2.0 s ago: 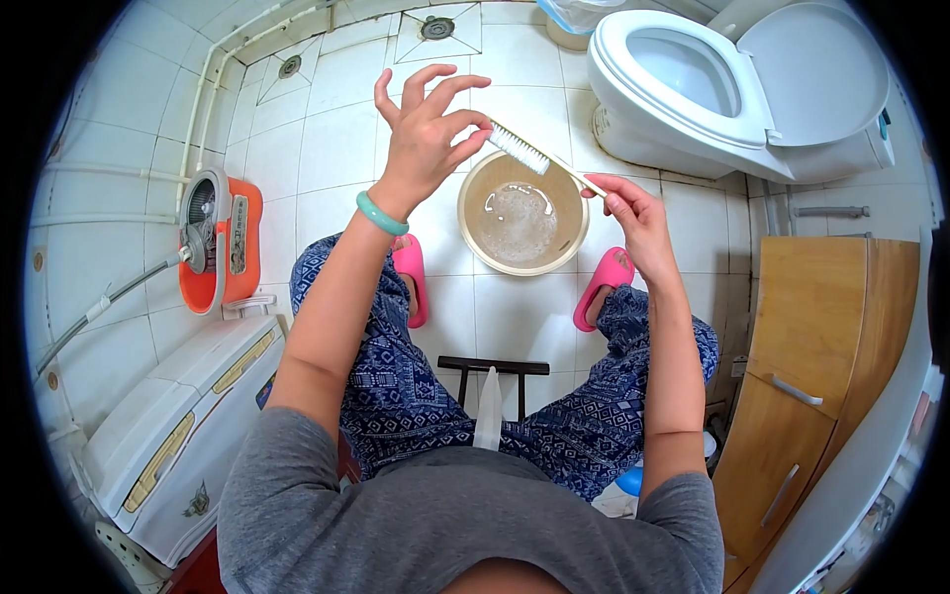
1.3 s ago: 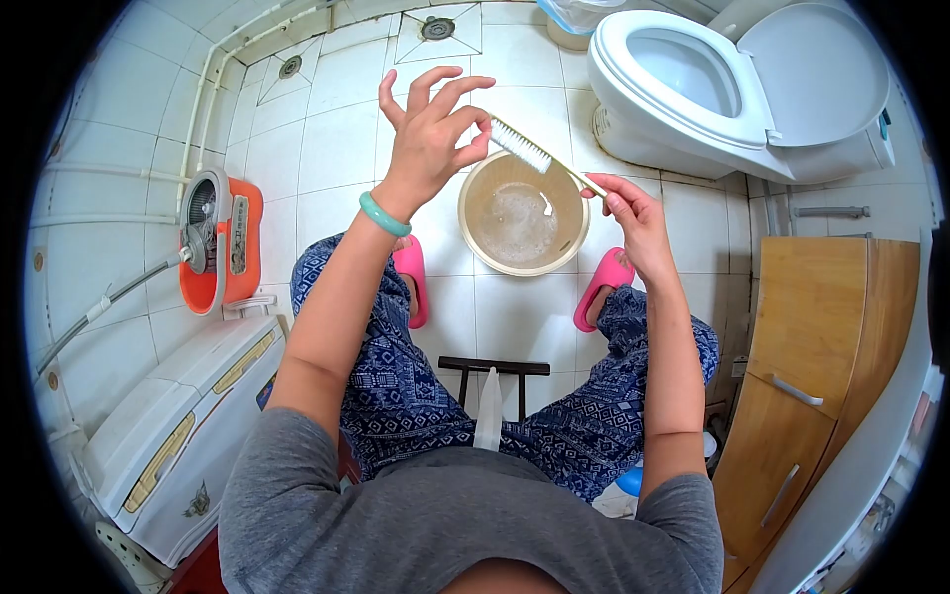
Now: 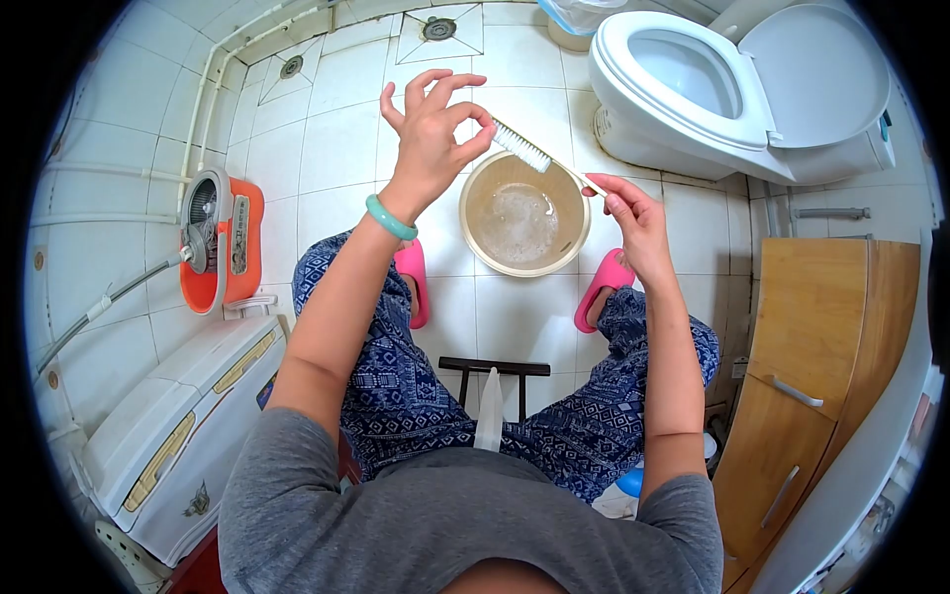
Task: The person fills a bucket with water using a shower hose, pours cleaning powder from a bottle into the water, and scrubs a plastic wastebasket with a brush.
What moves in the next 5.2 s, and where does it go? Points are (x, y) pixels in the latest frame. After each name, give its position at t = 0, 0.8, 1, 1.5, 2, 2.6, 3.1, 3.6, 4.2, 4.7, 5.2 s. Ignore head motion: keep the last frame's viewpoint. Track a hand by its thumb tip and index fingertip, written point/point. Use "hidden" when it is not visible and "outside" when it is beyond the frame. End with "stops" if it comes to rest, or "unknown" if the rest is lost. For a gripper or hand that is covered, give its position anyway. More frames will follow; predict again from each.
cream long-handled scrub brush: (549, 157) (567, 146) (571, 142) (556, 156) (558, 157) (559, 154) (566, 145) (584, 126) (614, 134) (561, 211) (589, 210)
left hand: (493, 130)/(483, 132) (489, 131)/(480, 131) (484, 126)/(476, 127) (498, 133)/(487, 129) (497, 130)/(491, 127) (492, 124)/(493, 128) (487, 118)/(491, 124) (475, 118)/(474, 119) (465, 114)/(461, 113) (671, 43)/(666, 34) (696, 42)/(728, 39)
right hand: (607, 195)/(589, 181) (620, 189)/(605, 172) (623, 188)/(608, 171) (612, 193)/(596, 177) (615, 194)/(600, 178) (616, 193)/(602, 175) (620, 190)/(610, 170) (633, 186)/(626, 164) (647, 185)/(635, 167) (589, 241)/(580, 227) (611, 240)/(601, 225)

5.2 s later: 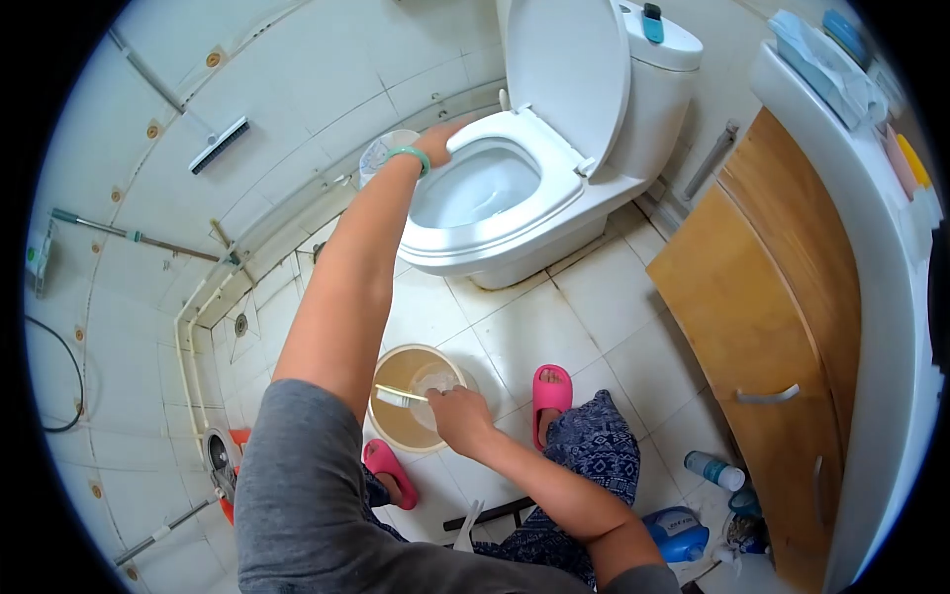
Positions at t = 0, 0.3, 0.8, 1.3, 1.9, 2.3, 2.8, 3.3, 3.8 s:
cream long-handled scrub brush: (413, 396) (421, 382) (383, 435) (337, 409) (345, 409) (354, 421) (355, 414) (354, 412) (400, 453)
left hand: (442, 167)/(469, 131) (444, 125)/(439, 109) (392, 425)/(431, 412) (342, 405)/(360, 402) (342, 397)/(360, 403) (350, 409)/(367, 421) (352, 398)/(369, 409) (352, 417)/(368, 404) (377, 456)/(415, 467)
right hand: (442, 409)/(434, 399) (431, 392)/(433, 395) (408, 458)/(414, 442) unknown

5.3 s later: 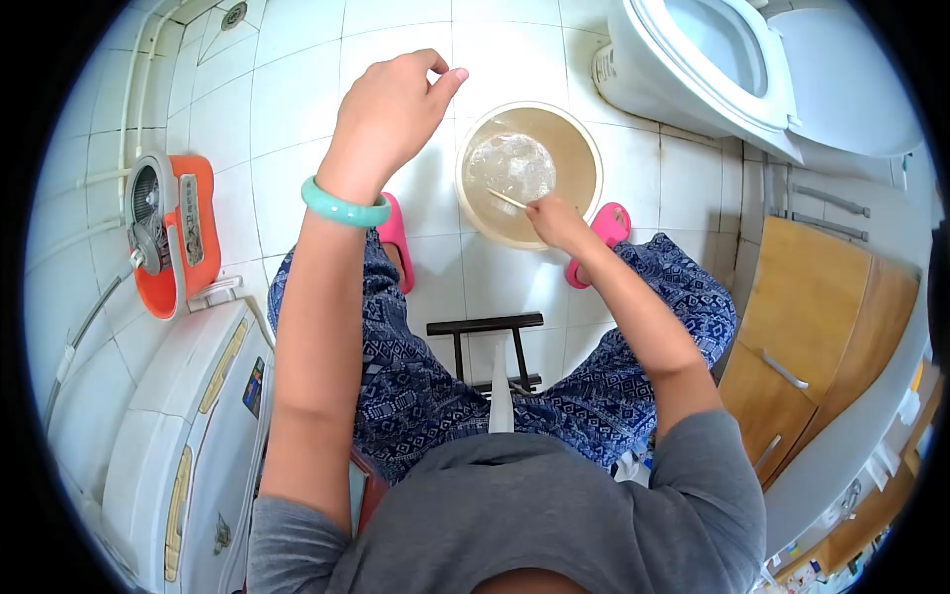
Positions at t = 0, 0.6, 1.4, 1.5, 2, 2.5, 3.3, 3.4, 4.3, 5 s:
cream long-handled scrub brush: (512, 202) (508, 228) (593, 234) (607, 217) (584, 140) (521, 179) (572, 192) (563, 191) (564, 164) (566, 163)
left hand: (460, 73)/(439, 74) (483, 72)/(456, 69) (468, 74)/(442, 74) (466, 76)/(440, 75) (459, 77)/(432, 74) (449, 84)/(422, 82) (514, 101)/(493, 93) (529, 104)/(507, 97) (577, 148)/(566, 138) (584, 183)/(586, 174)
right hand: (530, 215)/(531, 213) (543, 253)/(534, 233) (625, 253)/(614, 237) (637, 244)/(624, 226) (606, 149)/(596, 137) (537, 191)/(537, 187) (576, 227)/(576, 211) (568, 223)/(566, 209) (556, 193)/(555, 184) (560, 192)/(563, 182)

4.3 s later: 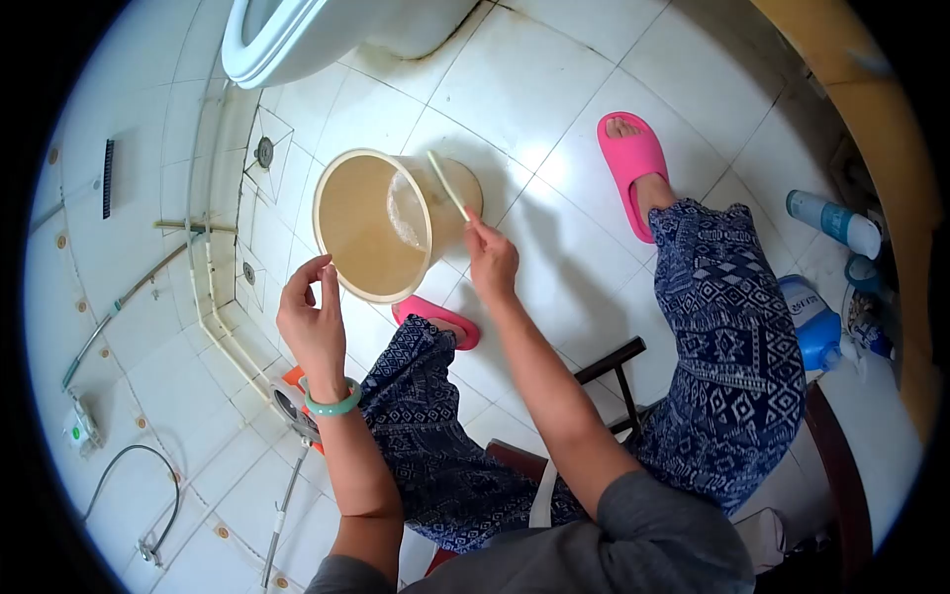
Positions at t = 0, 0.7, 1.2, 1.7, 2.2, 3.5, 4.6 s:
cream long-handled scrub brush: (453, 190) (448, 192) (473, 179) (443, 173) (418, 200) (462, 205) (474, 202)
left hand: (330, 266)/(326, 261) (401, 252)/(395, 242) (400, 240)/(396, 230) (430, 243)/(420, 232) (415, 278)/(407, 274) (410, 289)/(407, 287) (415, 294)/(412, 294)
right hand: (473, 225)/(472, 213) (472, 223)/(470, 207) (479, 208)/(477, 196) (472, 197)/(467, 186) (447, 234)/(445, 221) (466, 234)/(464, 230) (488, 234)/(489, 222)

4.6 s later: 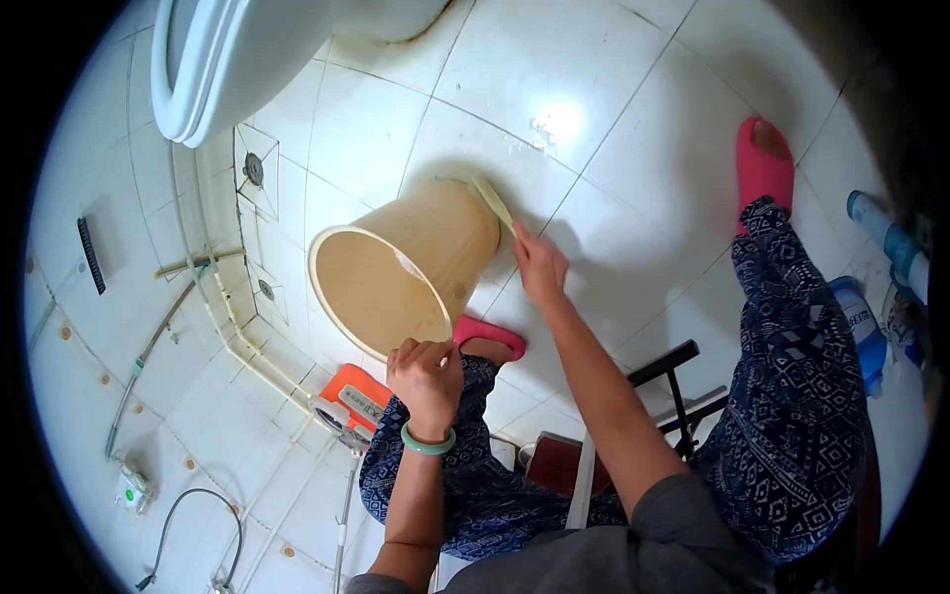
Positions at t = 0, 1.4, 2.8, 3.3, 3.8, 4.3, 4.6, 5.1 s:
cream long-handled scrub brush: (500, 209) (487, 419) (354, 499) (344, 490) (349, 494) (351, 498) (355, 505) (356, 474)
small white powder bottle: hidden hidden (306, 513) (292, 504) (298, 510) (281, 501) (250, 425) hidden
left hand: (452, 347)/(449, 350) (474, 422)/(498, 410) (368, 504)/(378, 504) (366, 500)/(376, 496) (367, 502)/(375, 504) (372, 505)/(382, 506) (375, 512)/(388, 510) (371, 483)/(381, 474)

